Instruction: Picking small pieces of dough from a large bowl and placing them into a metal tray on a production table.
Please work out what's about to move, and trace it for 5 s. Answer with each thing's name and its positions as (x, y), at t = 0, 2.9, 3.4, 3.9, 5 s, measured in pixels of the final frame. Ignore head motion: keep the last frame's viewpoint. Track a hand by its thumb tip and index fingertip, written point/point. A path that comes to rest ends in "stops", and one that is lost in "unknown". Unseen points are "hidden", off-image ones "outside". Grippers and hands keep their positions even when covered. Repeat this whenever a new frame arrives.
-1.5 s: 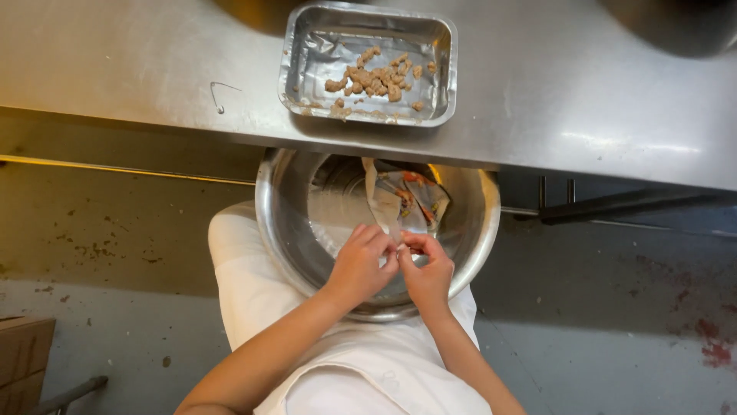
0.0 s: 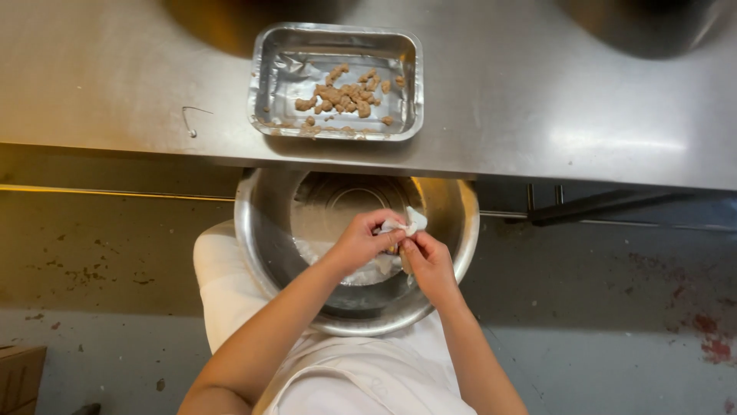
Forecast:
patterned white cloth: (405, 225) (414, 413) (392, 381) (375, 266) (331, 252)
left hand: (410, 236)/(409, 226) (444, 376)/(443, 384) (414, 336)/(431, 325) (381, 256)/(390, 256) (342, 270)/(341, 247)

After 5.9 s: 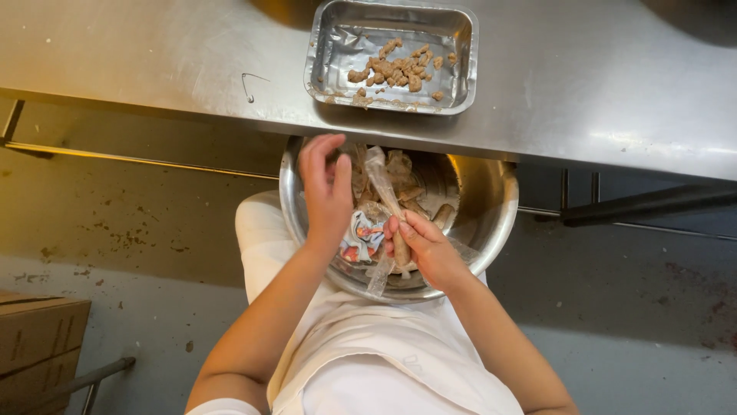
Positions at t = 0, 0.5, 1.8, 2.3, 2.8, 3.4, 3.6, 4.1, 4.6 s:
plastic-wrapped dough roll: (400, 240) (408, 229) (402, 230) (400, 232) (389, 237) (398, 240) (401, 250) (389, 260) (396, 260)
left hand: (358, 164)/(364, 151) (401, 230)/(405, 221) (347, 157)/(352, 111) (399, 210)/(407, 208) (384, 209)/(391, 220) (393, 230)/(393, 232) (395, 245)/(394, 246) (388, 258)/(390, 255) (370, 228)/(370, 220)
right hand: (402, 224)/(391, 231) (411, 232)/(408, 237) (407, 213)/(404, 220) (399, 208)/(400, 211) (402, 219)/(399, 220) (402, 235)/(398, 231) (405, 243)/(402, 236) (392, 260)/(388, 258) (398, 239)/(387, 242)

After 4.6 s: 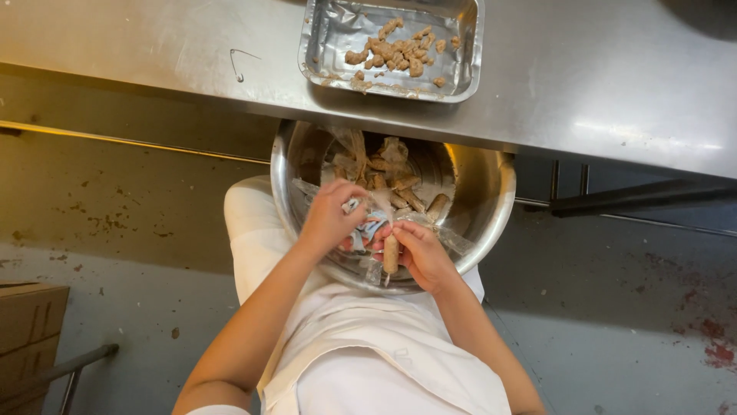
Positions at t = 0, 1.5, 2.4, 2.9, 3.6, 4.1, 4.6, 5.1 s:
patterned white cloth: (365, 225) (356, 188) (356, 188) (356, 188) (356, 188) (356, 188) (356, 188) (361, 195)
plastic-wrapped dough roll: hidden (447, 217) (406, 220) (500, 227) (386, 227) (388, 230) (385, 239) (409, 228)
left hand: (364, 217)/(364, 209) (440, 235)/(435, 233) (399, 217)/(405, 206) (367, 84)/(375, 75) (381, 203)/(388, 210) (385, 220)/(385, 220) (385, 232)/(385, 230) (371, 205)/(368, 201)
right hand: (393, 229)/(382, 232) (459, 203)/(451, 201) (406, 219)/(400, 225) (505, 223)/(488, 236) (395, 205)/(389, 200) (391, 219)/(389, 215) (390, 236)/(389, 230) (409, 212)/(398, 215)

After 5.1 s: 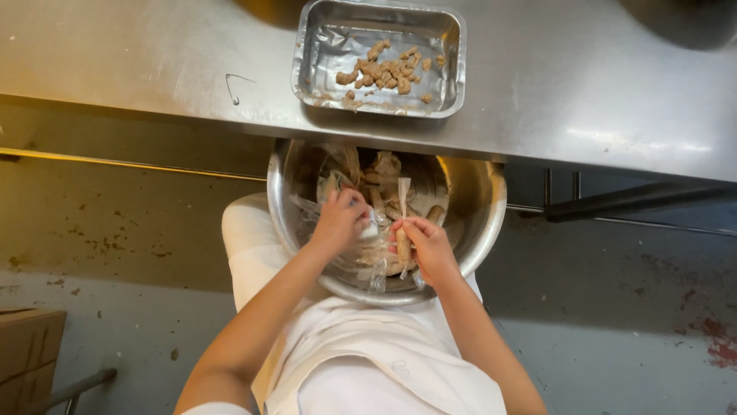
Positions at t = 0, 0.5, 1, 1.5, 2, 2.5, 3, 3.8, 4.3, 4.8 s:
patterned white cloth: (355, 212) (363, 214) (318, 198) stops
plastic-wrapped dough roll: (403, 242) (363, 252) hidden hidden hidden hidden hidden hidden hidden hidden
plastic-wrapped dough roll: hidden hidden hidden (406, 197) (394, 245) (400, 234) (479, 245) (369, 234) (370, 232) (372, 225)
left hand: (366, 221)/(362, 217) (337, 208)/(343, 215) (352, 188)/(354, 163) (388, 189)/(395, 191) (369, 159)/(375, 168) (392, 230)/(389, 226) (330, 89)/(336, 90) (359, 203)/(369, 214) (370, 229)/(370, 229) (371, 220)/(374, 220)
right hand: (402, 227)/(392, 230) (358, 249)/(355, 254) (395, 214)/(390, 203) (419, 206)/(427, 187) (399, 225)/(390, 235) (401, 236)/(398, 242) (486, 231)/(470, 244) (384, 219)/(380, 215) (377, 227)/(373, 220) (380, 223)/(376, 216)

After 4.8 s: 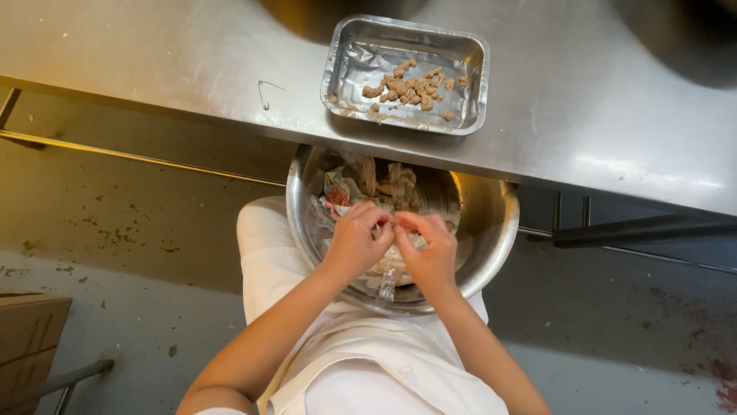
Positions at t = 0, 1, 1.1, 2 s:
patterned white cloth: (340, 195) (374, 216) (354, 224) (374, 263)
plastic-wrapped dough roll: (391, 231) (375, 248) (365, 248) hidden
left hand: (391, 225)/(394, 226) (365, 219)/(366, 220) (344, 208)/(347, 210) (405, 198)/(407, 211)
right hand: (399, 229)/(396, 221) (375, 247)/(369, 247) (367, 250)/(362, 255) (409, 197)/(404, 202)

